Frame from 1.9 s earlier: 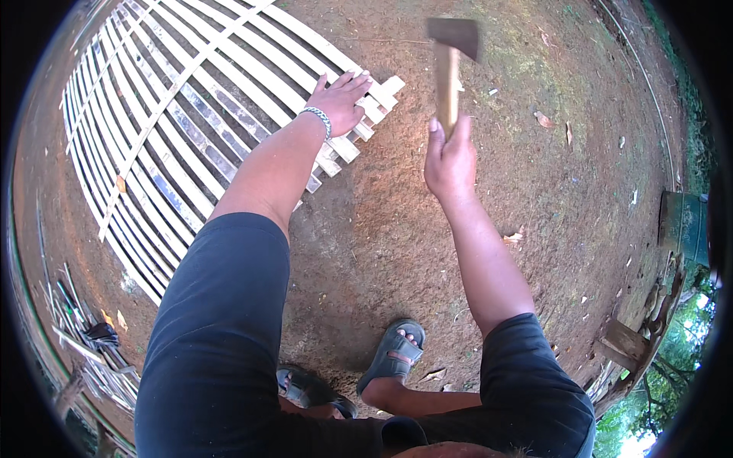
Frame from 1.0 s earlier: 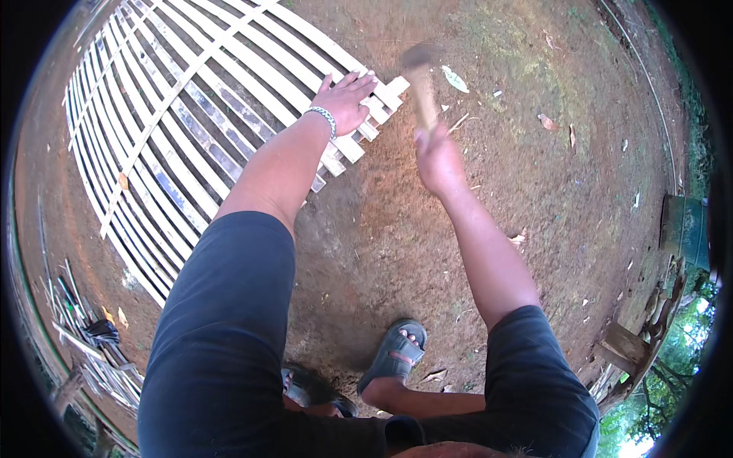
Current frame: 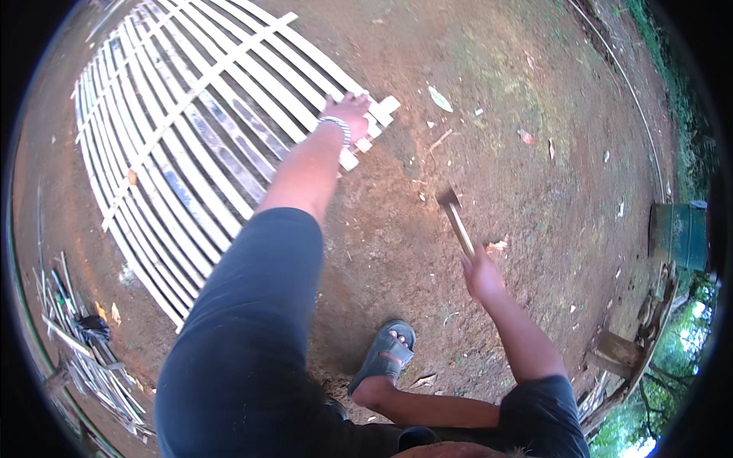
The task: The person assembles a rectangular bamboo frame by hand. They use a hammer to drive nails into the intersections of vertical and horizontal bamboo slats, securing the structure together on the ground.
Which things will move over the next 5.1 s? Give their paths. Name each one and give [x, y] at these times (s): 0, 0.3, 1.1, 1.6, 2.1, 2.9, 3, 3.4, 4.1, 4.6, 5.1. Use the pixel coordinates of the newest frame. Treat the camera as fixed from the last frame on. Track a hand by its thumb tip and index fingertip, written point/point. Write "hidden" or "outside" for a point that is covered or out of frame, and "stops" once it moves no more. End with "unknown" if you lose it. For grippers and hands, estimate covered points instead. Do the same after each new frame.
wooden-handled hatchet hammer: [459, 227] [495, 321] [487, 152] [448, 154] [460, 142] stops
slatted bamboo frame: [183, 97] [183, 97] [183, 97] [183, 124] [187, 133] [185, 132] [187, 134] [181, 135] hidden hidden hidden
short brownish split bamboo piece: hidden hidden hidden hidden hidden hidden hidden [321, 172] [310, 185] stops
left hand: [361, 127]/[367, 106] [383, 234]/[387, 204] [258, 261]/[257, 258] [239, 280]/[254, 287] [226, 279]/[246, 283] [174, 309]/[193, 277] [159, 317]/[180, 277] [82, 368]/[92, 296] unknown
right hand: [463, 261]/[473, 251] [498, 343]/[508, 332] [482, 188]/[501, 183] [436, 161]/[459, 149] [398, 117]/[398, 128] [405, 81]/[391, 85] [418, 73]/[395, 76] [390, 88]/[375, 90] [374, 146]/[355, 132] [379, 151]/[357, 131] [381, 150]/[360, 131]

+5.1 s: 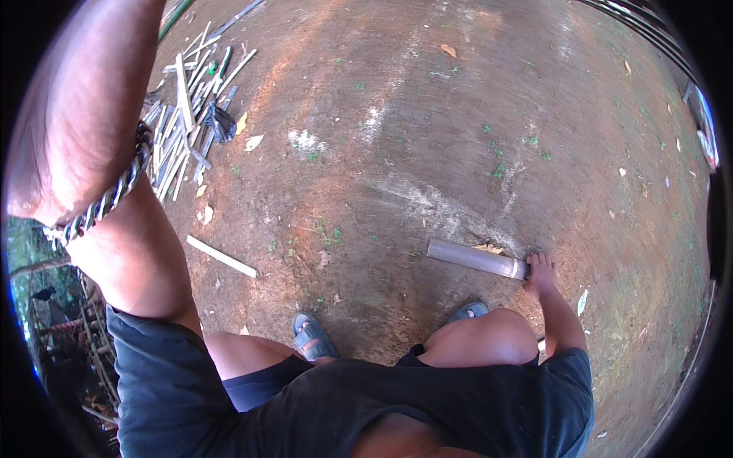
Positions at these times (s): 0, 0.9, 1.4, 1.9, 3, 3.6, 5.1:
slatted bamboo frame: hidden hidden hidden hidden [458, 71] [462, 98] [483, 65]
short brownish split bamboo piece: [479, 260] [482, 263] [458, 175] [382, 79] hidden hidden [329, 75]
right hand: [526, 285]/[530, 260] [533, 286]/[536, 272] [507, 214]/[506, 189] [438, 107]/[434, 76] [485, 318]/[498, 306] [499, 312]/[508, 306] [233, 225]/[254, 220]

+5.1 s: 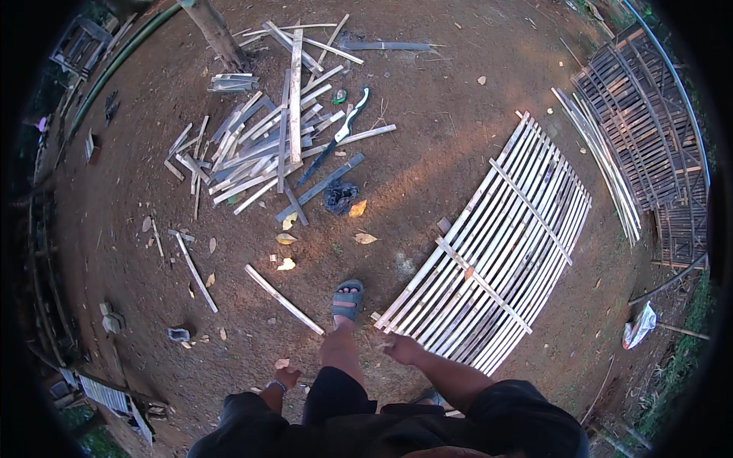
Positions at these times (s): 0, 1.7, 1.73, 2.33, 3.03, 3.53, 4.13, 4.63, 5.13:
slatted bamboo frame: [510, 252] [510, 252] [510, 252] [510, 252] [510, 252] [510, 252] [460, 301] [465, 304] [470, 293]
short brownish split bamboo piece: [443, 226] [443, 226] [443, 226] [443, 226] [443, 226] [443, 226] [443, 226] [444, 233] [416, 203]
long gray split bamboo piece with splinter: [384, 46] [386, 46] [387, 48] [400, 56] [452, 133] [407, 163] [434, 153] [427, 145] [427, 145]
left hand: [301, 376]/[300, 371] [366, 54]/[364, 48] [365, 55]/[364, 50] [379, 64]/[378, 58] [434, 137]/[430, 132] [387, 159]/[392, 148] [416, 177]/[427, 164] [430, 228]/[438, 220] [379, 178]/[378, 173]
right hand: [383, 346]/[388, 340] [450, 142]/[450, 150] [445, 133]/[445, 142] [449, 159]/[449, 169] [387, 354]/[389, 362] [375, 288]/[374, 298] [410, 275]/[420, 280] [411, 277]/[419, 281] [413, 282]/[422, 285]

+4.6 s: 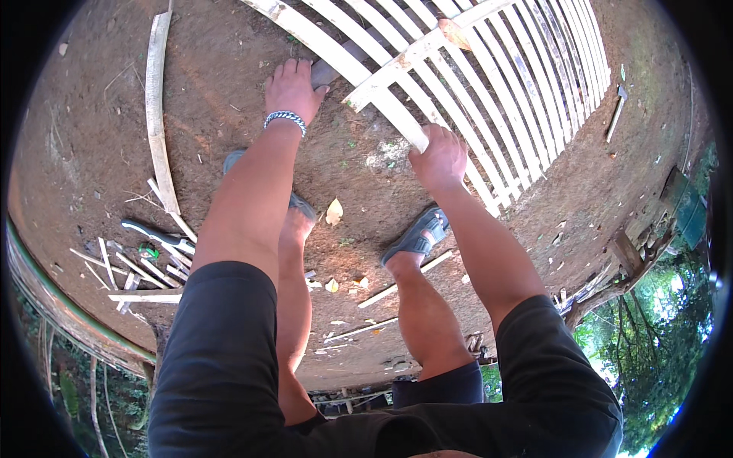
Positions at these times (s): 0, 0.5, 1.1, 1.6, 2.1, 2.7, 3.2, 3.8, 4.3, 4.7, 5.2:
slatted bamboo frame: [487, 29] [449, 2] outside outside outside [478, 18] [467, 8] [475, 5] [476, 2] [468, 5] [465, 5]
short brownish split bamboo piece: [338, 65] [264, 142] [108, 173] stops
long gray split bamboo piece with splinter: [156, 114] [156, 114] [156, 114] [150, 91] [121, 207] [316, 132] [318, 123] [318, 120] [328, 98] [329, 88] [323, 89]
left hand: [322, 88]/[306, 67] [232, 230]/[225, 221] [149, 181]/[130, 194] [157, 112]/[133, 99] [107, 252]/[100, 231] [362, 144]/[353, 134] [290, 176]/[272, 153] [286, 170]/[274, 161] [328, 124]/[308, 102] [330, 106]/[314, 73] [322, 111]/[306, 87]
right hand: [417, 151]/[427, 132] [429, 159]/[439, 137] [437, 155]/[450, 133] [442, 160]/[453, 140] [435, 167]/[447, 142] [425, 161]/[440, 136] [413, 155]/[425, 136] [406, 152]/[416, 133] [406, 147]/[417, 127] [404, 144]/[417, 125] [406, 139]/[417, 123]

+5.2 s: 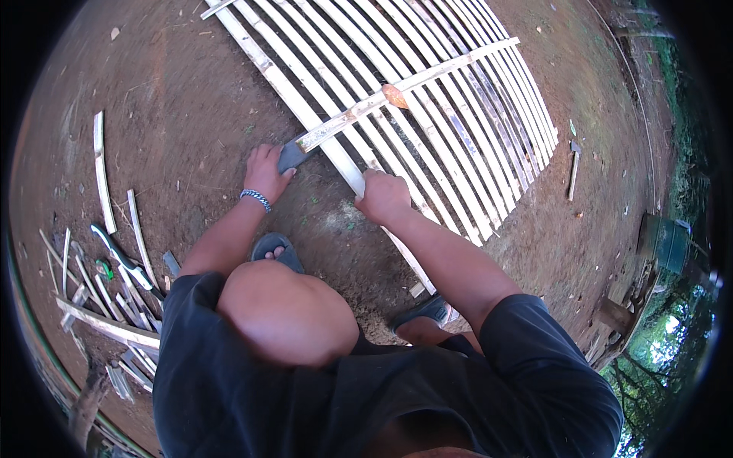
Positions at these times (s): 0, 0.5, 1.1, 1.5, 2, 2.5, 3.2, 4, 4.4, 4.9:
slatted bamboo frame: [410, 71] [412, 73] [414, 72] [414, 73] [411, 74] [412, 74] [404, 38] stops
long gray split bamboo piece with splinter: [294, 153] [298, 150] [304, 148] [304, 141] [303, 141] [305, 143] hidden hidden hidden hidden
left hand: [290, 171]/[280, 147] [296, 167]/[286, 143] [308, 160]/[294, 134] [311, 156]/[293, 120] [307, 159]/[287, 123] [309, 165]/[291, 126] [292, 158]/[283, 121] [470, 219]/[471, 175] [456, 225]/[460, 176] [449, 229]/[452, 176]
right hand: [362, 199]/[373, 186] [361, 199]/[373, 186] [362, 201]/[374, 187] [360, 202]/[374, 187] [359, 200]/[373, 186] [357, 200]/[369, 178] [371, 211]/[368, 181] [541, 223]/[544, 216] [553, 203]/[556, 199] [556, 189]/[565, 189]

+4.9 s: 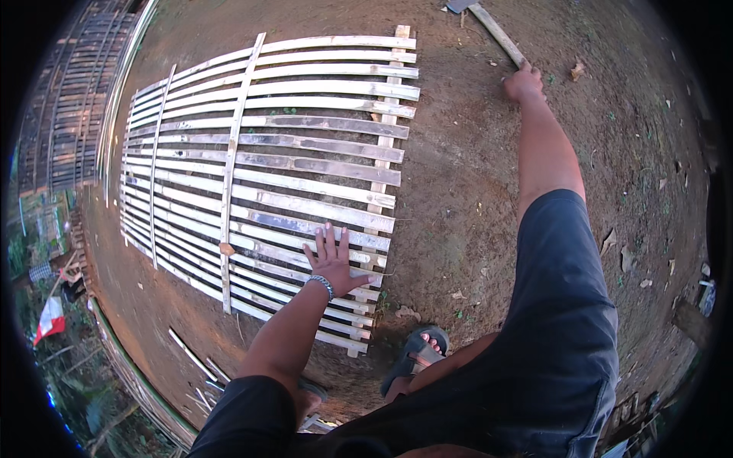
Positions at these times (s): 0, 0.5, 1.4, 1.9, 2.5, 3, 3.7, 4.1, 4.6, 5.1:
wooden-handled hatchet hammer: [495, 32] [477, 42] [423, 132] [377, 208] [250, 300] [225, 310] [241, 301] [216, 320] [218, 311] [231, 315]
right hand: [509, 76]/[525, 60] [479, 85]/[501, 73] [482, 170]/[482, 168] [421, 237]/[419, 217] [289, 306]/[293, 295] [268, 315]/[260, 297] [282, 302]/[280, 288] [262, 317]/[242, 305] [262, 304]/[245, 293] [267, 303]/[260, 293]

